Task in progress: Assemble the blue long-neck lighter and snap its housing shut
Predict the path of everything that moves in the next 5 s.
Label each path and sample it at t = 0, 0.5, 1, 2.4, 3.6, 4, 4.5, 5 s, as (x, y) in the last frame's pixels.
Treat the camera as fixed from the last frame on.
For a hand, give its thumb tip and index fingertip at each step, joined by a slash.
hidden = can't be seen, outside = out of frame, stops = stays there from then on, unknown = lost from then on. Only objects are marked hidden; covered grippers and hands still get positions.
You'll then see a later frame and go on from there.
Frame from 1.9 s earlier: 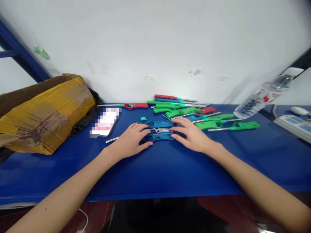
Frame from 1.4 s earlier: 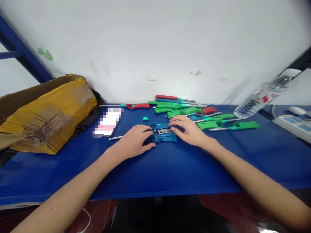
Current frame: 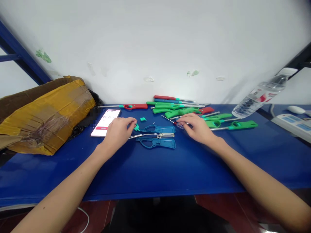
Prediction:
left hand: (136, 122)/(136, 123) (137, 123)/(135, 123) (147, 146)/(144, 136) (141, 130)/(138, 129) (143, 133)/(145, 134) (143, 134)/(146, 133) (141, 141)/(144, 140) (143, 138)/(146, 138)
right hand: (183, 123)/(176, 123) (172, 153)/(164, 131) (174, 144)/(167, 136) (180, 129)/(176, 130) (172, 134)/(169, 132) (174, 131)/(171, 129) (173, 137)/(170, 135) (174, 137)/(171, 135)

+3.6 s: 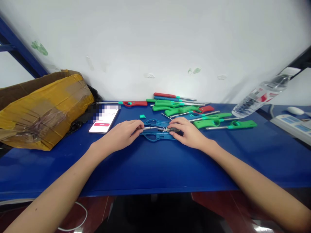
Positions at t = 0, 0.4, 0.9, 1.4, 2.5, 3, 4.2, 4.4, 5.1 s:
left hand: (142, 131)/(143, 131) (142, 131)/(145, 130) (140, 138)/(143, 138) (142, 135)/(145, 136) (139, 135)/(143, 136) (137, 136)/(140, 137) (141, 134)/(144, 135) (142, 134)/(145, 134) (140, 131)/(143, 131)
right hand: (171, 132)/(168, 130) (173, 129)/(170, 127) (172, 135)/(169, 133) (173, 135)/(170, 133) (172, 136)/(168, 135) (174, 136)/(167, 134) (177, 130)/(172, 127) (177, 128)/(173, 125) (173, 132)/(169, 130)

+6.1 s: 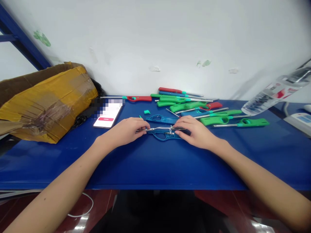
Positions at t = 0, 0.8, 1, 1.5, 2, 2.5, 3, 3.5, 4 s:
left hand: (145, 131)/(149, 131) (145, 132)/(150, 133) (145, 131)/(150, 133) (146, 131)/(151, 132) (145, 130)/(149, 133) (149, 132)/(155, 132) stops

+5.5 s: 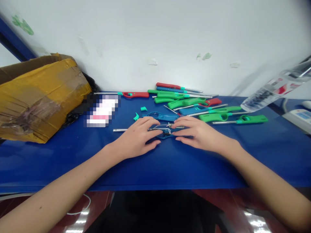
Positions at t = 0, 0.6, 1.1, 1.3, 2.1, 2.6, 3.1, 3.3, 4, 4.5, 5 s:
left hand: (158, 140)/(163, 134) (160, 139)/(163, 138) (160, 141)/(166, 134) (161, 142)/(167, 136) (158, 139)/(163, 137) (158, 138)/(163, 134) (158, 139)/(163, 134) (158, 138)/(164, 135) (158, 139)/(164, 135) (140, 118)/(140, 111) (137, 120)/(139, 115)

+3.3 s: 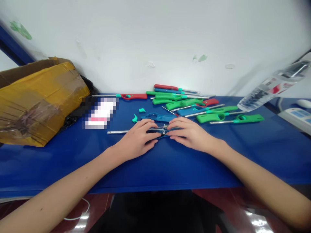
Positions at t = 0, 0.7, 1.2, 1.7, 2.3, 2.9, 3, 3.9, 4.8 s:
blue lighter housing half: (164, 135) (163, 135) (160, 134) (160, 133) (158, 133) (159, 130) stops
teal plastic trigger: (135, 119) (135, 119) (135, 118) (136, 120) (139, 116) (155, 128) stops
left hand: (156, 139)/(162, 136) (156, 140)/(163, 136) (138, 119)/(138, 113) (136, 121)/(137, 116) (141, 118)/(141, 114) (156, 132)/(157, 127) (157, 133)/(158, 127) (151, 130)/(156, 124) (153, 131)/(156, 129)
right hand: (173, 137)/(167, 137) (171, 137)/(166, 137) (173, 135)/(167, 130) (169, 136)/(163, 134) (165, 135)/(161, 134) (168, 132)/(162, 130) stops

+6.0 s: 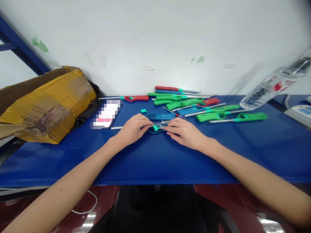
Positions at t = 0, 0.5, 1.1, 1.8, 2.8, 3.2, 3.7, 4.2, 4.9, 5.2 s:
left hand: (151, 125)/(154, 127) (150, 126)/(154, 127) (152, 125)/(152, 125) (150, 122)/(151, 121) (149, 124)/(149, 127) (150, 122)/(151, 124) (153, 122)/(154, 124) (153, 125)/(154, 124) (151, 133)/(151, 128) (152, 133)/(152, 128)
right hand: (169, 133)/(161, 130) (169, 133)/(161, 130) (168, 134)/(160, 130) (167, 135)/(161, 130) (167, 136)/(162, 130) (167, 136)/(161, 130) (161, 132)/(155, 123) (160, 130)/(155, 127) (158, 131)/(154, 129) (159, 130)/(153, 130)

